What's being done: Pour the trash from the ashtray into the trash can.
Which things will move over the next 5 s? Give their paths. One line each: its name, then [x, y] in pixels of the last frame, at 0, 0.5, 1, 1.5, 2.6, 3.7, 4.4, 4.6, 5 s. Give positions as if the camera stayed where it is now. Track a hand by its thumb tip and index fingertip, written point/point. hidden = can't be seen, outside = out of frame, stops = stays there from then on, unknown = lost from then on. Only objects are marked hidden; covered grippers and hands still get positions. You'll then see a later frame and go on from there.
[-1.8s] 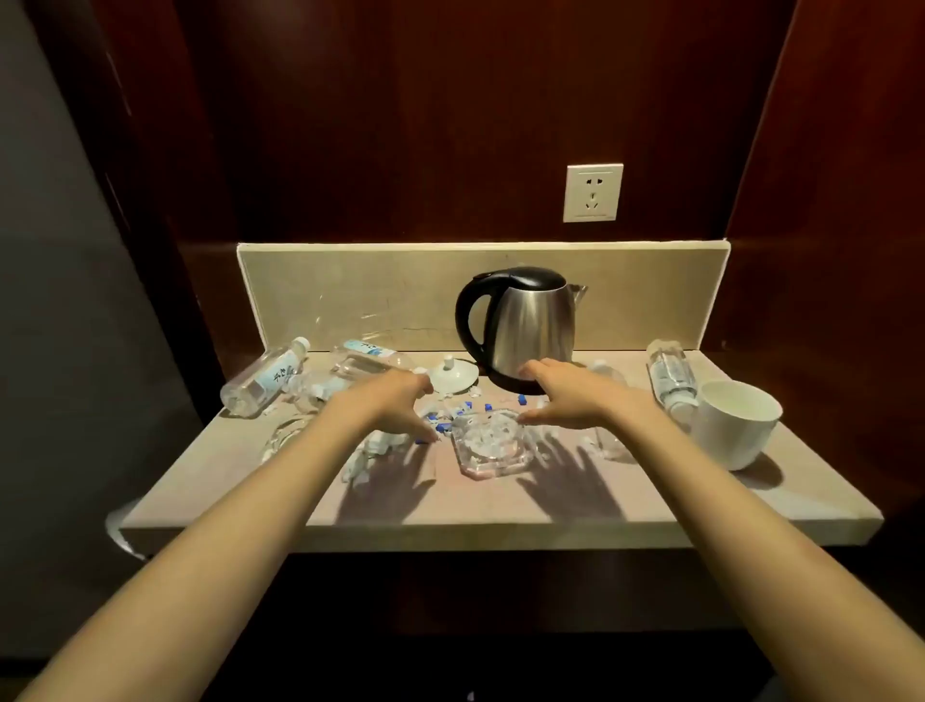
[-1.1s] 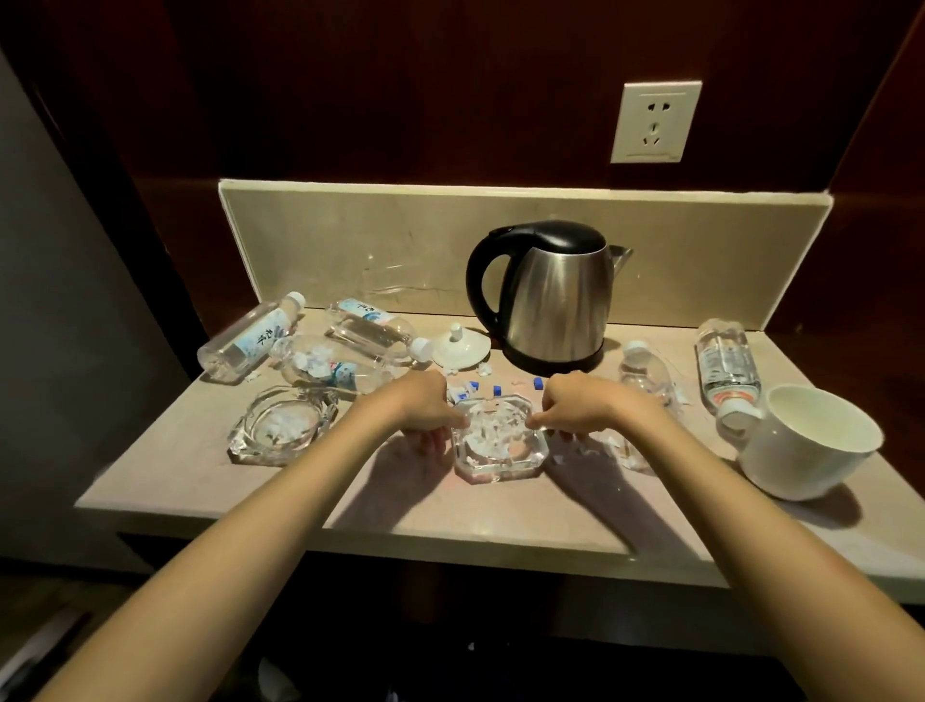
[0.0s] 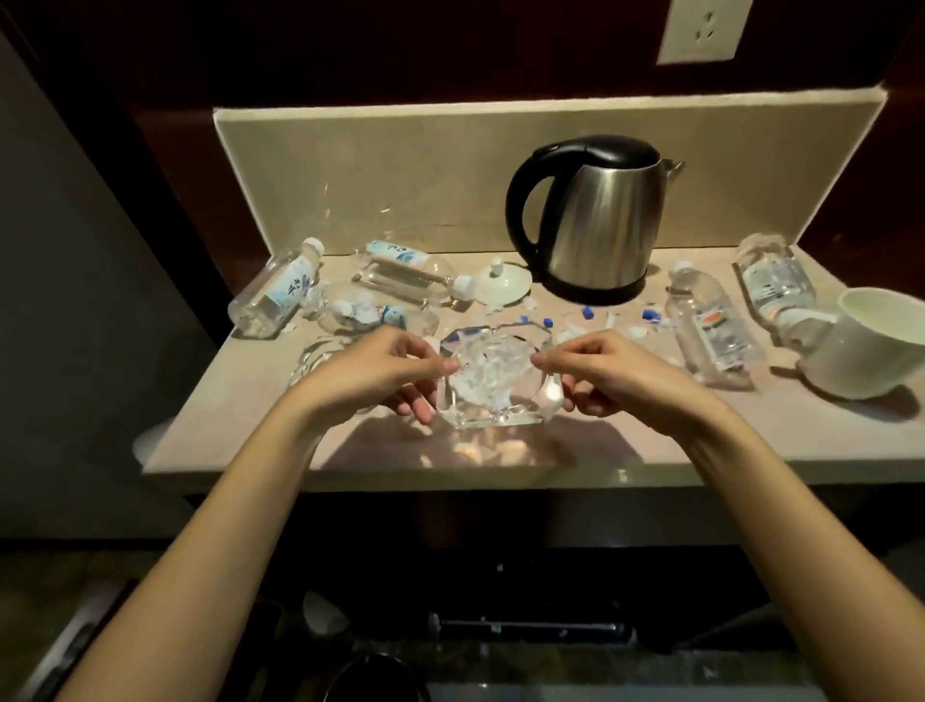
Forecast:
square glass ashtray: [496, 376] [378, 601] outside outside [353, 699] [195, 587] [216, 406] [220, 401] [225, 411]
left hand: [461, 367]/[446, 380] [343, 581]/[335, 603] [302, 690]/outside [341, 696]/outside [332, 698]/[327, 690] [142, 568]/[146, 594] [186, 385]/[176, 406] [196, 384]/[178, 404] [256, 334]/[252, 337]
right hand: [528, 353]/[540, 382] [415, 572]/[447, 594] [355, 689]/outside [383, 700]/outside [373, 699]/outside [253, 545]/[281, 581] [255, 382]/[294, 404] [257, 379]/[287, 397] [365, 321]/[383, 350]

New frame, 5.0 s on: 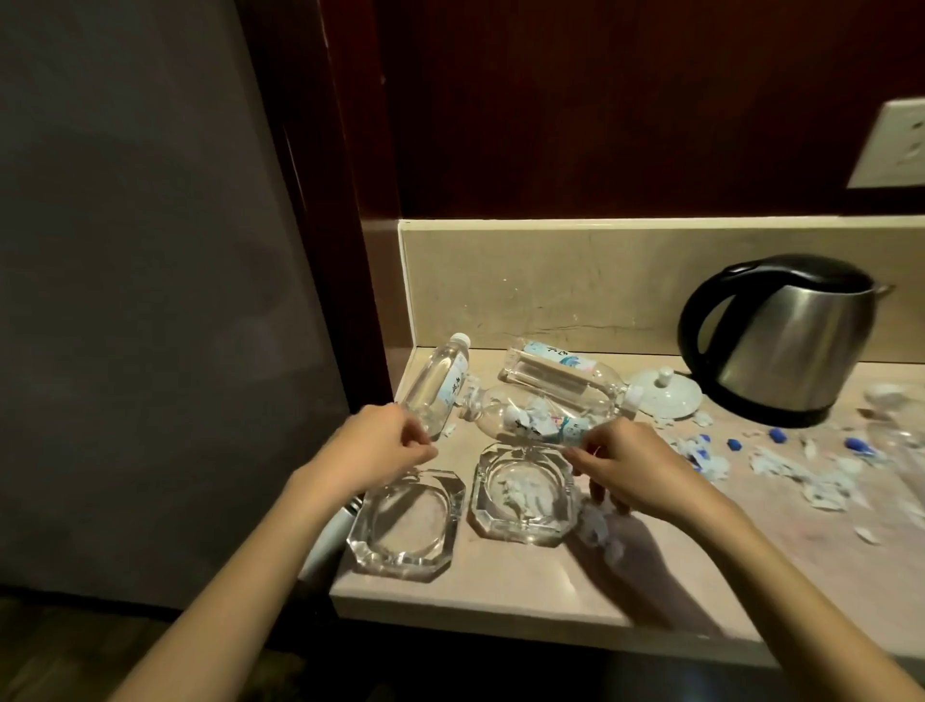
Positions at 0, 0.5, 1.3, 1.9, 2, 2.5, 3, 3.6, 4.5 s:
square glass ashtray: [525, 494] [524, 494] [566, 560] outside outside outside outside outside outside
left hand: [440, 448]/[432, 450] [503, 465]/[465, 481] [522, 525]/[491, 547] outside outside outside outside outside outside
right hand: [563, 446]/[582, 479] [558, 475]/[580, 498] [621, 553]/[623, 578] outside outside outside outside outside outside

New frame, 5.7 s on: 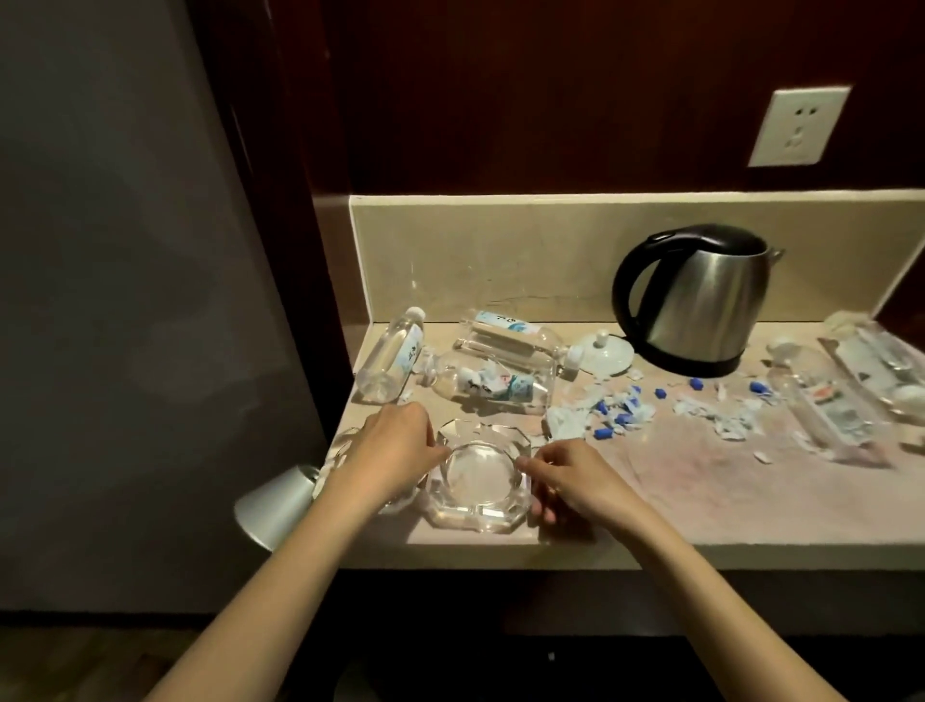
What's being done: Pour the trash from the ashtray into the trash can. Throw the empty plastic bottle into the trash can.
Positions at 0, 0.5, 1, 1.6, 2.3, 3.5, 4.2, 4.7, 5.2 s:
uncapped empty plastic bottle: [488, 384] [488, 384] [488, 384] [488, 384] [493, 382] [526, 344] [590, 368] [519, 618] outside
left hand: [449, 445]/[427, 458] [443, 432]/[428, 427] [541, 456]/[532, 424] [606, 419]/[605, 406] [458, 363]/[449, 382] [523, 341]/[516, 325] [582, 365]/[578, 331] [518, 677]/[506, 599] outside
right hand: [518, 457]/[526, 489] [525, 450]/[542, 491] [651, 427]/[657, 454] [707, 438]/[716, 467] [513, 345]/[507, 330] [545, 328]/[543, 319] [613, 363]/[612, 350] [553, 653]/[551, 620] outside

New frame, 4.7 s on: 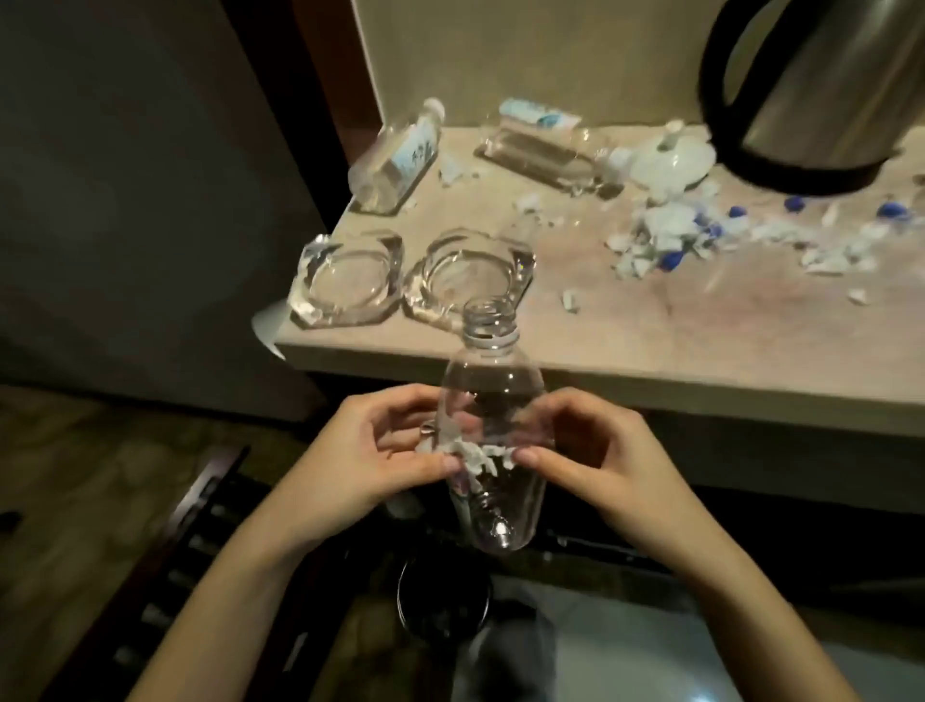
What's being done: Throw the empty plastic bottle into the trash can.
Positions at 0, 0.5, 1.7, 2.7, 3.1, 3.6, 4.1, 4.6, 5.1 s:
uncapped empty plastic bottle: [491, 427] [439, 561] hidden hidden hidden hidden hidden hidden hidden
white-capped plastic bottle with blue label: [549, 148] [549, 148] [549, 148] [549, 148] [549, 148] [565, 147] [567, 159] outside [572, 59]
left hand: [468, 473]/[471, 403] [426, 577]/[431, 548] [431, 584]/[433, 562] [496, 474]/[508, 436] [524, 264]/[527, 245] [541, 134]/[554, 91] [560, 139]/[576, 91] outside [595, 23]/[583, 0]
right hand: [510, 457]/[515, 428] [452, 569]/[449, 556] [457, 578]/[456, 569] [561, 470]/[563, 455] [613, 256]/[617, 257] [629, 163]/[633, 174] [662, 101]/[665, 117] outside [559, 70]/[577, 31]

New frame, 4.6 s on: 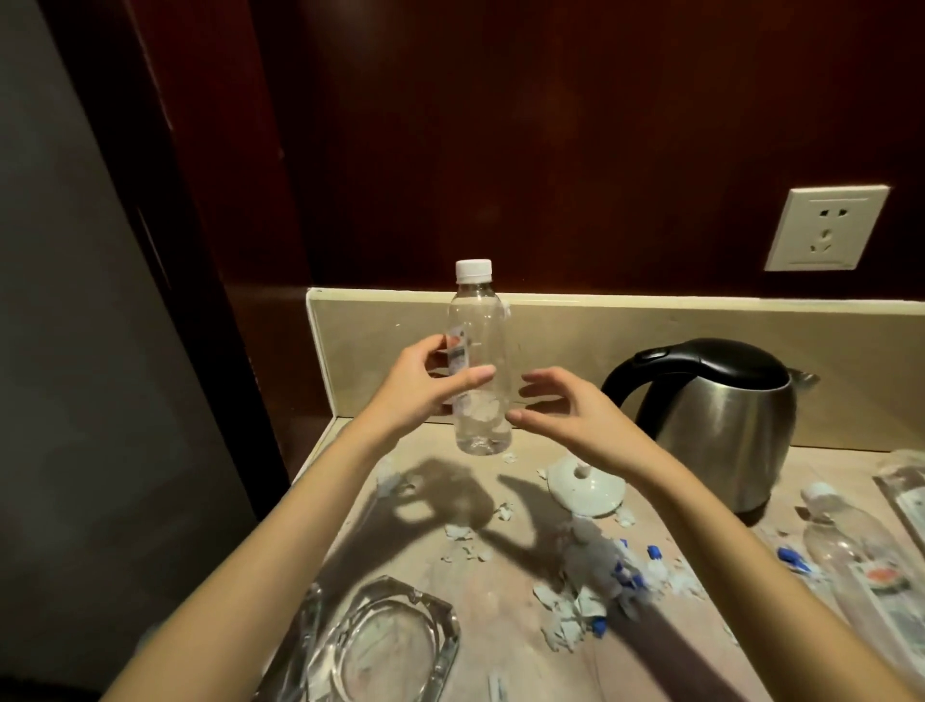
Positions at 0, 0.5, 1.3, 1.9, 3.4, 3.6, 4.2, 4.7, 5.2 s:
white-capped plastic bottle with blue label: [478, 359] [480, 431] outside outside hidden hidden hidden hidden hidden
left hand: [494, 371]/[481, 348] [495, 450]/[488, 415] outside outside outside outside outside outside/[422, 653] [360, 563]/[365, 511]
right hand: [502, 416]/[517, 375] [470, 470]/[486, 426] outside outside outside outside outside outside/[500, 683] [471, 603]/[472, 565]

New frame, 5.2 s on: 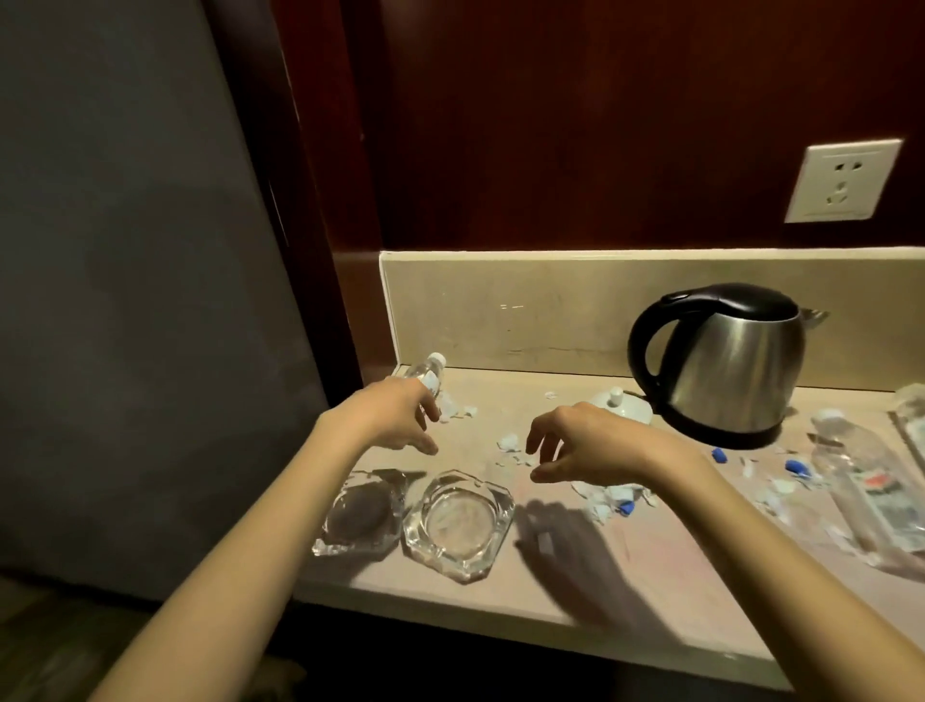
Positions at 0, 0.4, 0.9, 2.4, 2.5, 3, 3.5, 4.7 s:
white-capped plastic bottle with blue label: [422, 384] [411, 400] [413, 404] [449, 316] [438, 315] [416, 336] [412, 323] [455, 334]
left hand: [438, 452]/[437, 419] [428, 401]/[406, 387] [431, 400]/[411, 401] [445, 347]/[448, 313] [437, 346]/[434, 309] [415, 367]/[410, 328] [424, 341]/[430, 314] [825, 494]/[827, 487]
right hand: [526, 473]/[524, 452] [507, 447]/[508, 435] [486, 420]/[493, 416] [440, 329]/[455, 306] [429, 329]/[445, 306] [407, 349]/[424, 326] [459, 355]/[465, 355] [861, 467]/[916, 489]

